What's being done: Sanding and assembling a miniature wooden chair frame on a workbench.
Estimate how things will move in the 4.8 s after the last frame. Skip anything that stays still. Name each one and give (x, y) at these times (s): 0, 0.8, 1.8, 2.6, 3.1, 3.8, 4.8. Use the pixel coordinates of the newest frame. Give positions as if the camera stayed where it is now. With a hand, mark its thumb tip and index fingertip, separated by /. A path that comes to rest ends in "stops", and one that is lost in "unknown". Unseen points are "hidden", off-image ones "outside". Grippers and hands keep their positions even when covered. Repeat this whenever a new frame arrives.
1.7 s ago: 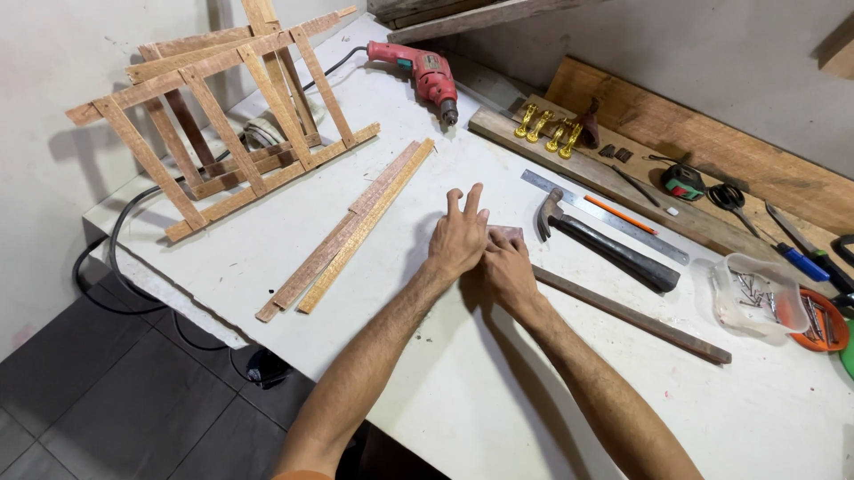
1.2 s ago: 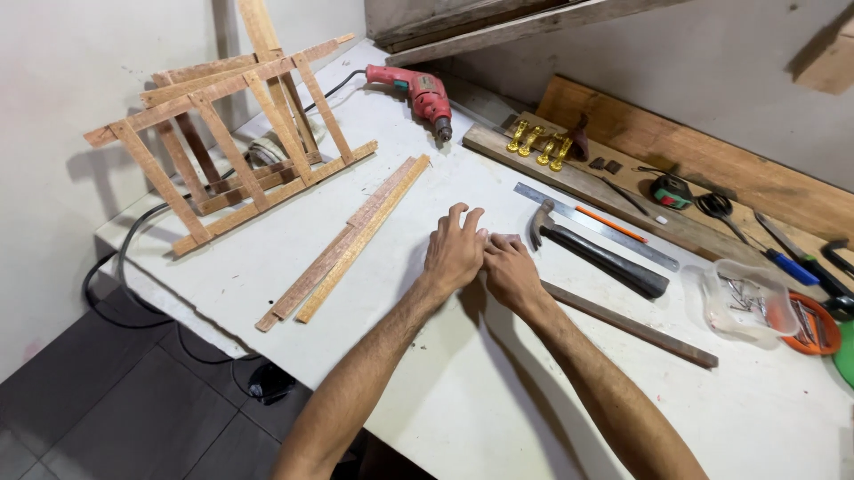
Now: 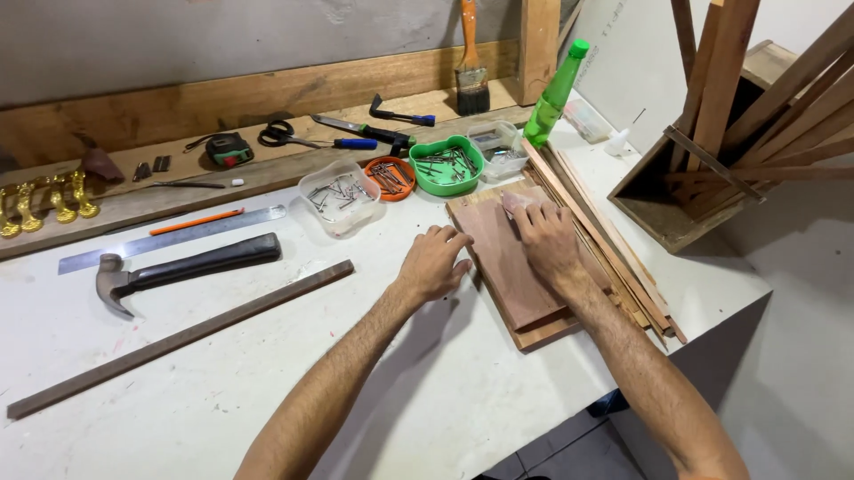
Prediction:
pinkish sanding block: (524, 208) (420, 217) (406, 215) stops
long dark wooden strip: (194, 333) (181, 335) outside outside outside stops
left hand: (468, 265)/(468, 243) (355, 261)/(349, 247) outside outside outside outside outside
right hand: (526, 218)/(522, 206) (415, 245)/(410, 230) (116, 346)/(73, 336) outside outside outside outside

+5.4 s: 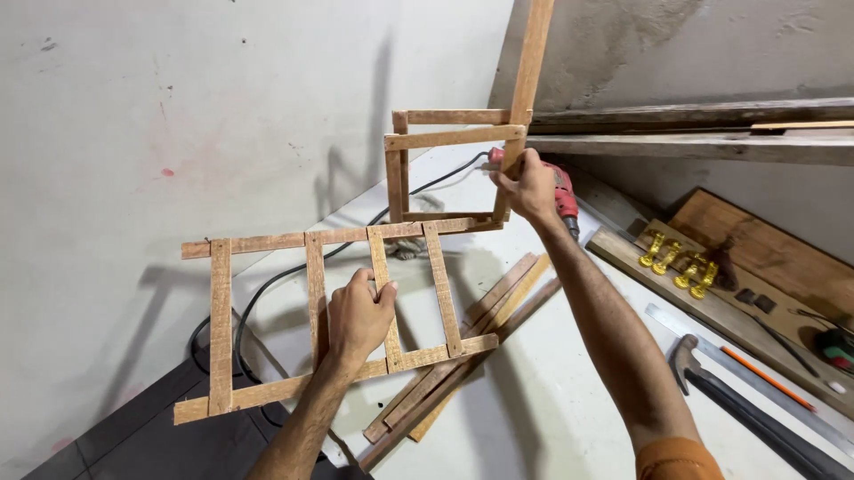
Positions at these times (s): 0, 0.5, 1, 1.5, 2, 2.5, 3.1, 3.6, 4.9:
ladder-shaped wooden frame: (340, 313) (479, 321) (615, 392) (625, 419) (614, 409) stops
square wooden side frame with long post: (456, 160) (707, 256) outside outside outside outside outside outside (500, 242)
square wooden side frame with long post: (450, 181) (697, 278) outside outside outside outside outside outside (742, 396)
left hand: (394, 285)/(377, 278) (527, 329)/(517, 313) (641, 401)/(626, 376) (642, 421)/(626, 397) outside/(773, 407) outside outside outside (421, 275)/(453, 253)
right hand: (491, 174)/(514, 166) (751, 272)/(786, 264) outside outside outside outside outside outside (674, 329)/(673, 322)

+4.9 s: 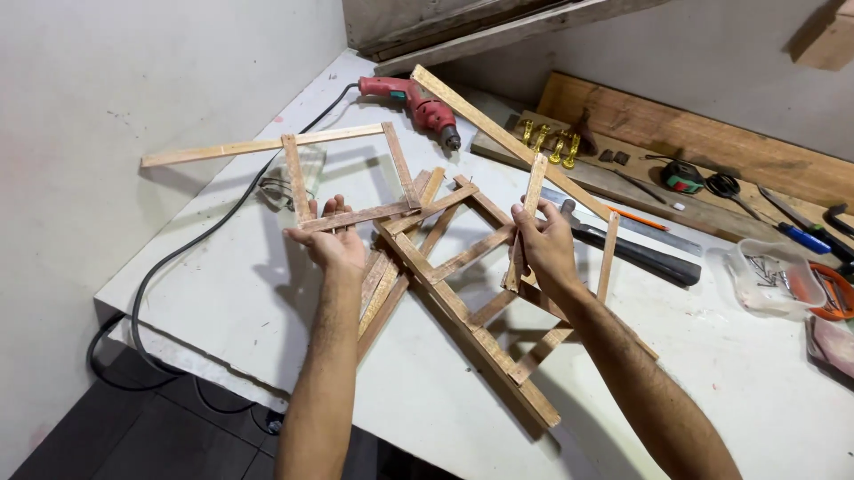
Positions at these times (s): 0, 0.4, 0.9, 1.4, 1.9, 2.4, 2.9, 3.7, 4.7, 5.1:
ladder-shaped wooden frame: (483, 287) (483, 287) (499, 288) (532, 289) (575, 294) (616, 305) (617, 315) (665, 332) (656, 327) (683, 333)
square wooden side frame with long post: (351, 176) (357, 181) (359, 217) stops
square wooden side frame with long post: (567, 247) (567, 254) (604, 267) (790, 339) (810, 385) (743, 366) (740, 381) (740, 373) (743, 391) (729, 378)
left hand: (284, 233)/(314, 202) (311, 219)/(329, 224) (506, 273)/(483, 237) (527, 253)/(510, 244) (533, 251)/(521, 250) (576, 268)/(558, 262) (577, 281)/(547, 261) (725, 444)/(749, 395) (728, 448)/(758, 399) (745, 430)/(775, 374)
right hand: (516, 209)/(517, 204) (519, 216)/(521, 213) (567, 217)/(563, 215) (786, 266)/(761, 268) (813, 311)/(783, 310) (737, 312)/(705, 304) (743, 322)/(707, 299) (740, 324)/(705, 301) (745, 329)/(705, 314) (741, 328)/(702, 336)

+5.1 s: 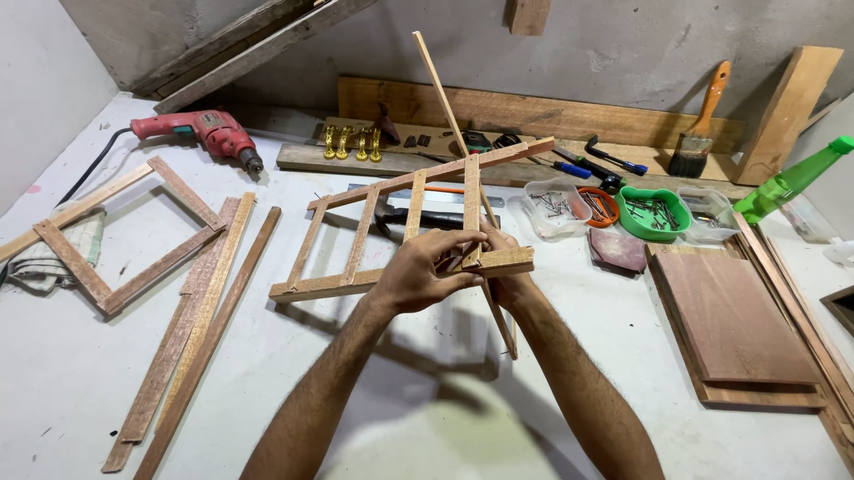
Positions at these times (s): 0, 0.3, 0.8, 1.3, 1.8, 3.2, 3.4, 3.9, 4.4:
ladder-shaped wooden frame: (394, 227) (395, 227) (371, 236) (363, 239) (358, 237) (378, 243) (380, 242) (378, 240) (377, 231)
square wooden side frame with long post: (491, 260) (496, 262) (511, 265) (532, 263) (538, 257) (492, 271) (489, 271) (489, 272) (487, 261)
left hand: (481, 287)/(483, 239) (485, 296)/(490, 252) (459, 283)/(464, 241) (451, 295)/(456, 255) (452, 279)/(453, 241) (476, 307)/(481, 247) (477, 301)/(484, 244) (478, 291)/(484, 241) (471, 285)/(479, 238)
right hand: (485, 220)/(466, 237) (488, 226)/(471, 245) (512, 222)/(498, 245) (526, 226)/(519, 249) (532, 231)/(524, 256) (488, 240)/(471, 257) (491, 239)/(470, 259) (486, 241)/(473, 243) (480, 158)/(477, 174)

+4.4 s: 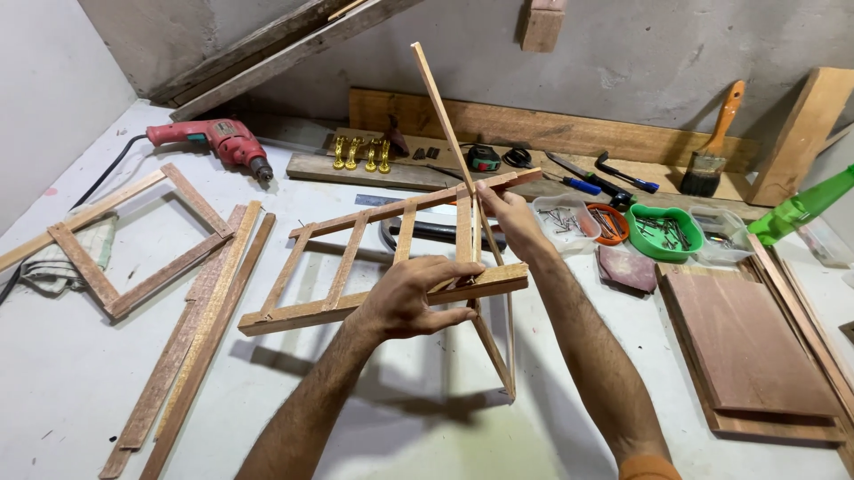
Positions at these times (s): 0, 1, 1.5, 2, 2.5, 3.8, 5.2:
ladder-shaped wooden frame: (380, 256) (380, 249) (380, 256) (358, 270) (343, 282) (343, 282) (363, 272)
square wooden side frame with long post: (140, 240) (140, 240) (140, 240) (140, 240) (91, 251) (74, 220) (195, 262)
square wooden side frame with long post: (490, 287) (485, 276) (485, 289) (485, 289) (485, 289) (485, 289) (465, 310)
left hand: (472, 316)/(482, 269) (476, 295)/(479, 248) (474, 306)/(466, 246) (360, 299)/(352, 265) (121, 299)/(112, 286) outside (143, 252)/(140, 237)
right hand: (484, 185)/(481, 200) (472, 181)/(462, 195) (515, 198)/(517, 196) (404, 187)/(410, 181) (163, 255)/(173, 234) (260, 236)/(292, 221) (425, 249)/(440, 225)

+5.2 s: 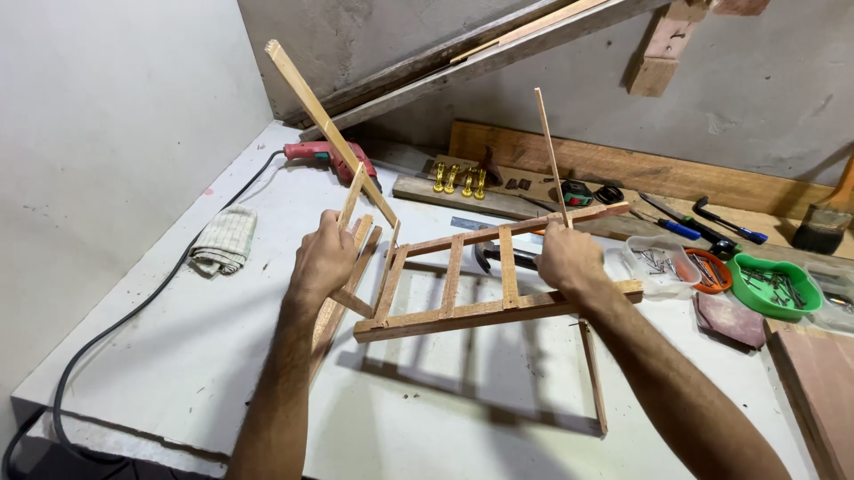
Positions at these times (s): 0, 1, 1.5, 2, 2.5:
square wooden side frame with long post: (363, 247) (335, 277) stops
left hand: (344, 231)/(337, 221) (293, 285)/(275, 261) (390, 275)/(378, 248) (481, 276)/(470, 243) (488, 279)/(476, 246)
right hand: (549, 258)/(562, 239) (444, 271)/(446, 241) (455, 266)/(459, 231) (519, 267)/(522, 222) (518, 270)/(523, 225)

